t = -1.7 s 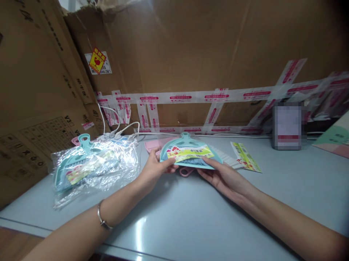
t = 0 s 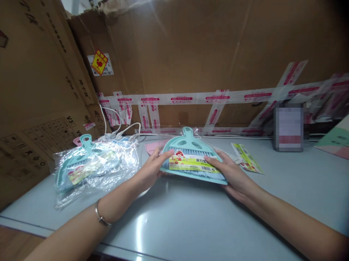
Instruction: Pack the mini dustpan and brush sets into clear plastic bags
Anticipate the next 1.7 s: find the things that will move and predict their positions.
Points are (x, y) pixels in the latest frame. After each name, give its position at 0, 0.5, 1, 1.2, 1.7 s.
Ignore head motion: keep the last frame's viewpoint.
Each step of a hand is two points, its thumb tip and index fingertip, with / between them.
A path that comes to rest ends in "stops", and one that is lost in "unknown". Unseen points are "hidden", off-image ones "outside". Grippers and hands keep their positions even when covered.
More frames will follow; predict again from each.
bagged teal dustpan and brush set: (192, 158) (191, 167) (186, 160) (182, 155) (175, 151)
left hand: (176, 152)/(174, 146) (175, 151)/(180, 158) (174, 165)/(175, 154) (169, 157)/(174, 153) (161, 144)/(170, 146)
right hand: (202, 157)/(205, 150) (199, 158)/(203, 157) (206, 158)/(202, 156) (214, 161)/(201, 149) (205, 155)/(202, 156)

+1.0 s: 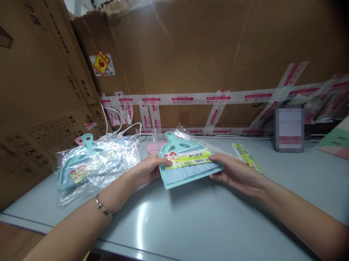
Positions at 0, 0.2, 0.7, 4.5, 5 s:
bagged teal dustpan and brush set: (187, 159) (183, 154) (176, 151) (213, 234) (209, 232)
left hand: (174, 164)/(176, 154) (170, 157)/(175, 152) (162, 143)/(171, 146) outside/(201, 238) outside/(182, 230)
right hand: (206, 158)/(203, 155) (214, 161)/(201, 149) (206, 154)/(203, 155) unknown

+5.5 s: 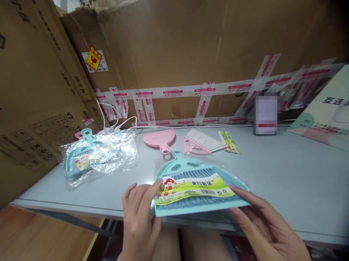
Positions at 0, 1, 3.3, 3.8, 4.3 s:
bagged teal dustpan and brush set: (195, 188) (198, 201) hidden (289, 143) (278, 140)
pink mini dustpan: (159, 138) (159, 138) (159, 138) (159, 134) (158, 118)
left hand: (150, 203)/(162, 183) (147, 226)/(146, 236) (177, 158)/(175, 151) (160, 147)/(157, 149) (138, 120)/(136, 117)
right hand: (226, 209)/(228, 188) (253, 228)/(253, 211) unknown

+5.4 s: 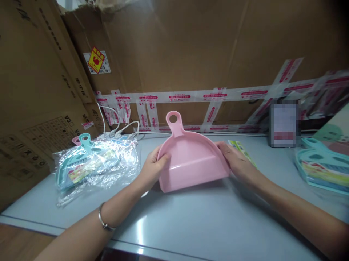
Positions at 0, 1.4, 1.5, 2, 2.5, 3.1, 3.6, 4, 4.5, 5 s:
pink mini dustpan: (191, 159) (193, 172) (195, 176) (197, 178) (201, 181) (206, 189) (196, 177) (203, 185) (202, 188) (208, 197)
pink brush with white bristles: hidden (200, 170) (198, 172) (197, 170) (200, 174) (203, 180) (194, 168) (201, 177) (200, 180) (206, 186)
left hand: (171, 153)/(172, 145) (177, 150)/(183, 150) (185, 157)/(186, 152) (191, 165)/(186, 156) (192, 170)/(190, 160) (194, 174)/(194, 161) (185, 163)/(184, 157) (192, 170)/(192, 160) (192, 170)/(191, 162) (198, 174)/(196, 166)
right hand: (214, 145)/(202, 148) (208, 153)/(207, 158) (207, 153)/(207, 157) (204, 153)/(210, 153) (200, 153)/(198, 156) (197, 153)/(204, 162) (240, 150)/(256, 149) (193, 157)/(191, 160) (190, 159)/(192, 164) (191, 149)/(201, 161)

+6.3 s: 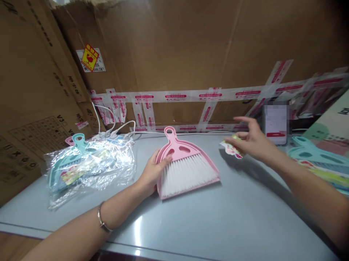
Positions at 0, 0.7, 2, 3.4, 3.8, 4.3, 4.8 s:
pink mini dustpan: (184, 168) (178, 156) (205, 148) (200, 160) (195, 176) (187, 183) (187, 179)
pink brush with white bristles: (182, 160) (176, 150) (201, 142) (195, 153) (189, 168) (180, 175) (182, 172)
yellow-green label card: hidden (186, 157) (214, 147) (210, 155) (203, 169) (195, 181) (201, 189)
clear plastic bag: (113, 161) (113, 161) (109, 153) (158, 170) (161, 147) (178, 139) (186, 151)
left hand: (175, 155)/(171, 150) (177, 157)/(164, 144) (134, 160)/(130, 153) (145, 159)/(148, 162) (148, 148)/(150, 151) (173, 161)/(175, 162) (178, 164)/(181, 165)

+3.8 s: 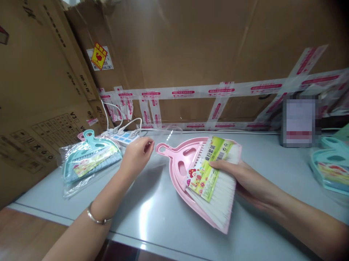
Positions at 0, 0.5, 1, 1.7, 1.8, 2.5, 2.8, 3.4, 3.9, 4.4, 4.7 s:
pink mini dustpan: (201, 175) (191, 182) (191, 177) (208, 154) (208, 154) (205, 152) (204, 152) (206, 156) (197, 161) (197, 161) (194, 160)
pink brush with white bristles: (194, 167) (185, 173) (187, 170) (203, 146) (204, 147) (203, 148) (202, 148) (204, 152) (197, 158) (197, 157) (194, 156)
yellow-green label card: (209, 168) (197, 181) (202, 190) (218, 156) (217, 158) (207, 152) (204, 151) (202, 156) (196, 165) (198, 164) (195, 163)
clear plastic bag: (165, 144) (182, 136) (190, 149) (201, 134) (203, 136) (208, 145) (208, 146) (209, 153) (200, 160) (200, 161) (197, 159)
left hand: (152, 145)/(154, 148) (177, 159)/(179, 160) (182, 162)/(186, 163) (170, 147)/(162, 133) (173, 146)/(174, 141) (189, 163)/(193, 171) (182, 158)/(188, 167) (196, 203)/(199, 166) (184, 172)/(182, 176) (180, 169)/(171, 162) (179, 168)/(169, 150)
right hand: (206, 161)/(201, 151) (199, 171)/(192, 165) (202, 179)/(193, 163) (217, 154)/(217, 145) (217, 154)/(218, 145) (209, 157)/(203, 153) (210, 188)/(200, 170) (215, 177)/(216, 185) (211, 174)/(214, 179) (222, 174)/(227, 173) (218, 171)/(221, 165)

